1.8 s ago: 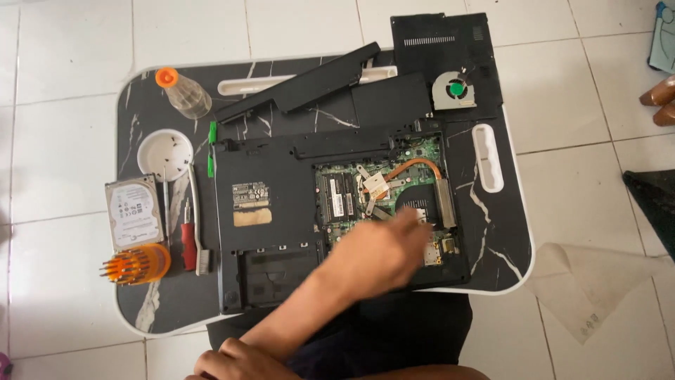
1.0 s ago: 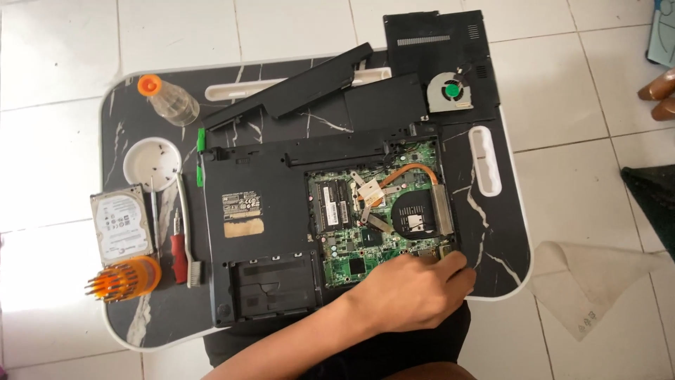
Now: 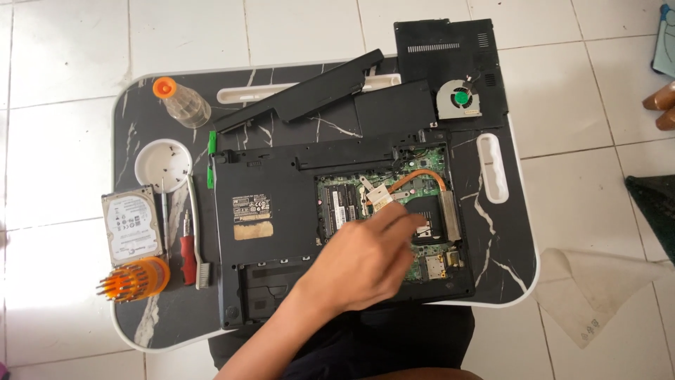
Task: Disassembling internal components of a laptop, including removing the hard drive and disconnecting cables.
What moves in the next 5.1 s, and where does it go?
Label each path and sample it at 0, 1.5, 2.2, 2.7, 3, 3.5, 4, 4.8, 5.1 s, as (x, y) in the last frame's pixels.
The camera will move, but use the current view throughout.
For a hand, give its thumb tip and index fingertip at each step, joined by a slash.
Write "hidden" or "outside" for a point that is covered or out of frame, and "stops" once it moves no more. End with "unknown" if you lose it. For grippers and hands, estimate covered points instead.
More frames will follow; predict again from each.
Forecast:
thin metal precision screwdriver: hidden hidden (467, 205) (470, 205) (518, 170) (380, 160) (379, 162) (388, 158) (422, 146)
left hand: (396, 239)/(421, 227) (352, 239)/(332, 184) (348, 239)/(333, 184) (348, 237)/(330, 182) (348, 236)/(327, 188) (352, 236)/(331, 185) (352, 236)/(332, 185) (355, 235)/(334, 183) (355, 235)/(337, 182)

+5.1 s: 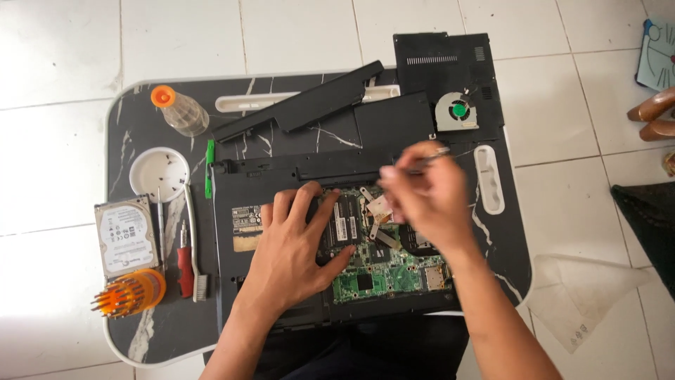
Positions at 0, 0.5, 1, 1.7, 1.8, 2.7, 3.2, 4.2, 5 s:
thin metal precision screwdriver: (422, 160) (465, 205) (465, 217) (465, 217) (465, 217) (465, 217) (465, 217) (389, 239) (452, 223)
left hand: (352, 246)/(336, 192) (357, 250)/(343, 193) (353, 248)/(344, 195) (334, 257)/(327, 197) (333, 254)/(327, 198) (333, 253)/(330, 199) (342, 250)/(337, 191) (338, 249)/(335, 192) (347, 248)/(336, 192)
right hand: (387, 175)/(399, 170) (465, 223)/(464, 188) (468, 208)/(464, 190) (352, 230)/(350, 195) (356, 236)/(351, 194) (360, 246)/(347, 193) (469, 210)/(469, 205) (381, 236)/(391, 244) (431, 229)/(442, 209)

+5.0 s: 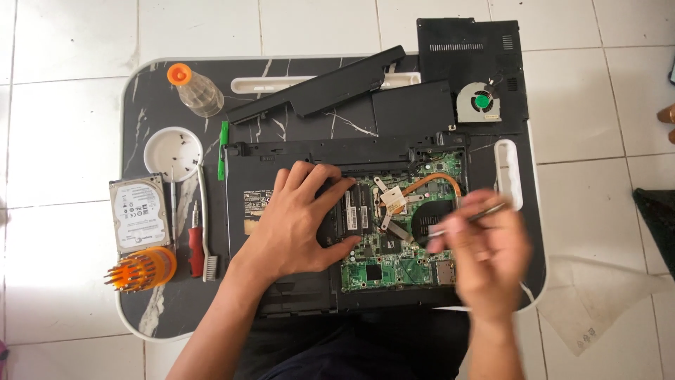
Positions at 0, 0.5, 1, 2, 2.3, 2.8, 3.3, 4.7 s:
RAM stick with white label: (350, 210) (363, 214) (274, 156) (477, 105) (496, 123) (487, 110) stops
thin metal precision screwdriver: (471, 218) (484, 213) (487, 215) (496, 221) (497, 220) (499, 218) (519, 238) (453, 225)
left hand: (361, 238)/(352, 181) (372, 244)/(365, 184) (287, 177)/(264, 126) (479, 125)/(462, 98) (483, 132)/(487, 115) (423, 160)/(423, 114) (357, 253)/(360, 190) (364, 243)/(360, 189)
right hand: (449, 224)/(461, 204) (489, 239)/(487, 190) (486, 232)/(488, 199) (492, 232)/(489, 207) (494, 231)/(490, 208) (498, 229)/(501, 202) (514, 235)/(515, 219) (426, 229)/(435, 220)

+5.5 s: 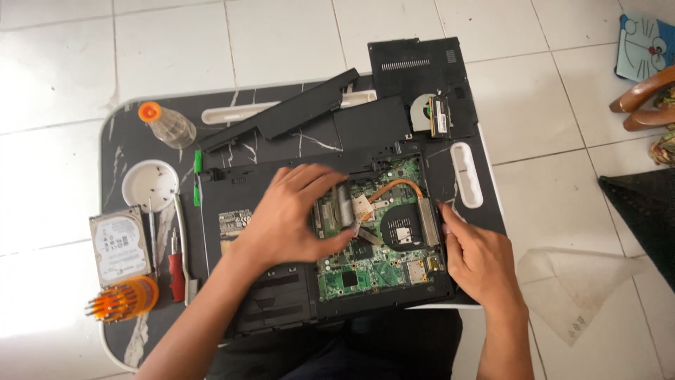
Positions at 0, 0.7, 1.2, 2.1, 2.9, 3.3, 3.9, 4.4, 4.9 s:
RAM stick with white label: (344, 207) (405, 105) stops
left hand: (350, 233)/(347, 179) (421, 128)/(403, 96) (427, 132)/(400, 97) (231, 300)/(203, 300) (232, 302)/(201, 292) (234, 301)/(205, 295) (240, 219)/(206, 243) (251, 225)/(204, 240) (240, 230)/(200, 225)
right hand: (452, 228)/(438, 205) (453, 230)/(436, 203) (453, 232)/(439, 201) (445, 242)/(438, 215) (397, 307)/(404, 290) (396, 313)/(404, 288) (411, 208)/(434, 185) (420, 210)/(432, 185) (419, 211)/(434, 181)

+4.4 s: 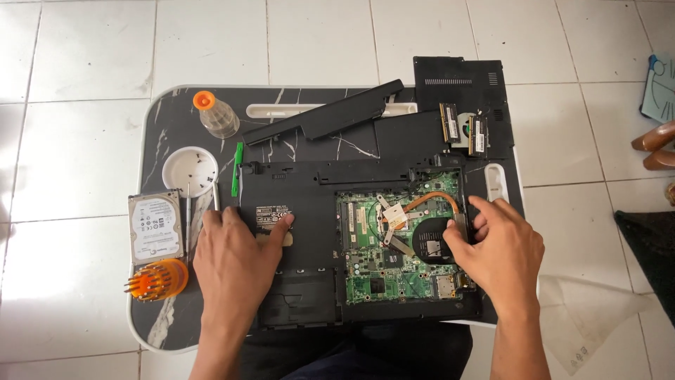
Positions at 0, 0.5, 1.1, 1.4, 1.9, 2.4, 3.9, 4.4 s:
left hand: (288, 221)/(240, 229) (278, 224)/(237, 215) (262, 290)/(233, 288) (258, 290)/(230, 287) (258, 292)/(228, 274) (258, 291)/(226, 273) (254, 296)/(224, 283) (257, 293)/(228, 282)
right hand: (453, 225)/(467, 202) (453, 227)/(470, 199) (453, 226)/(469, 199) (453, 224)/(468, 198) (456, 223)/(471, 197) (456, 224)/(470, 198) (460, 225)/(473, 200) (474, 226)/(477, 199)

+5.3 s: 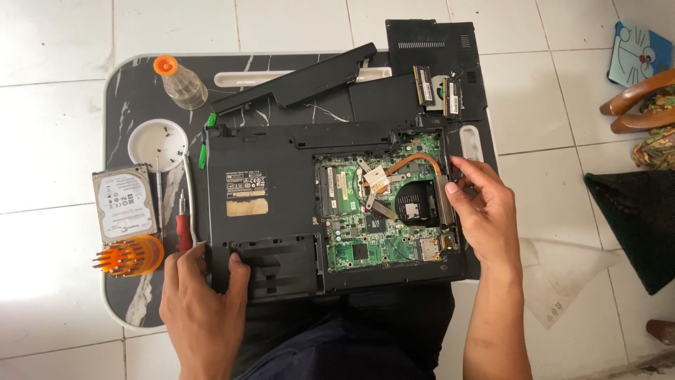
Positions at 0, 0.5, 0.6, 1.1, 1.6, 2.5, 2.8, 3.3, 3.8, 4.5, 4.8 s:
left hand: (235, 260)/(203, 251) (237, 258)/(207, 250) (236, 259)/(206, 251) (234, 261)/(202, 252) (237, 257)/(205, 248) (239, 255)/(210, 247) (240, 256)/(211, 251) (260, 255)/(213, 243) (353, 285)/(321, 260) (388, 284)/(375, 265) (391, 283)/(375, 261)
right hand: (448, 184)/(450, 160) (444, 185)/(447, 161) (446, 185)/(448, 161) (450, 185)/(451, 160) (447, 185)/(449, 160) (442, 187)/(446, 160) (449, 197)/(451, 169) (445, 254)/(438, 239) (439, 260)/(441, 240) (436, 249)/(437, 239) (441, 249)/(437, 242)

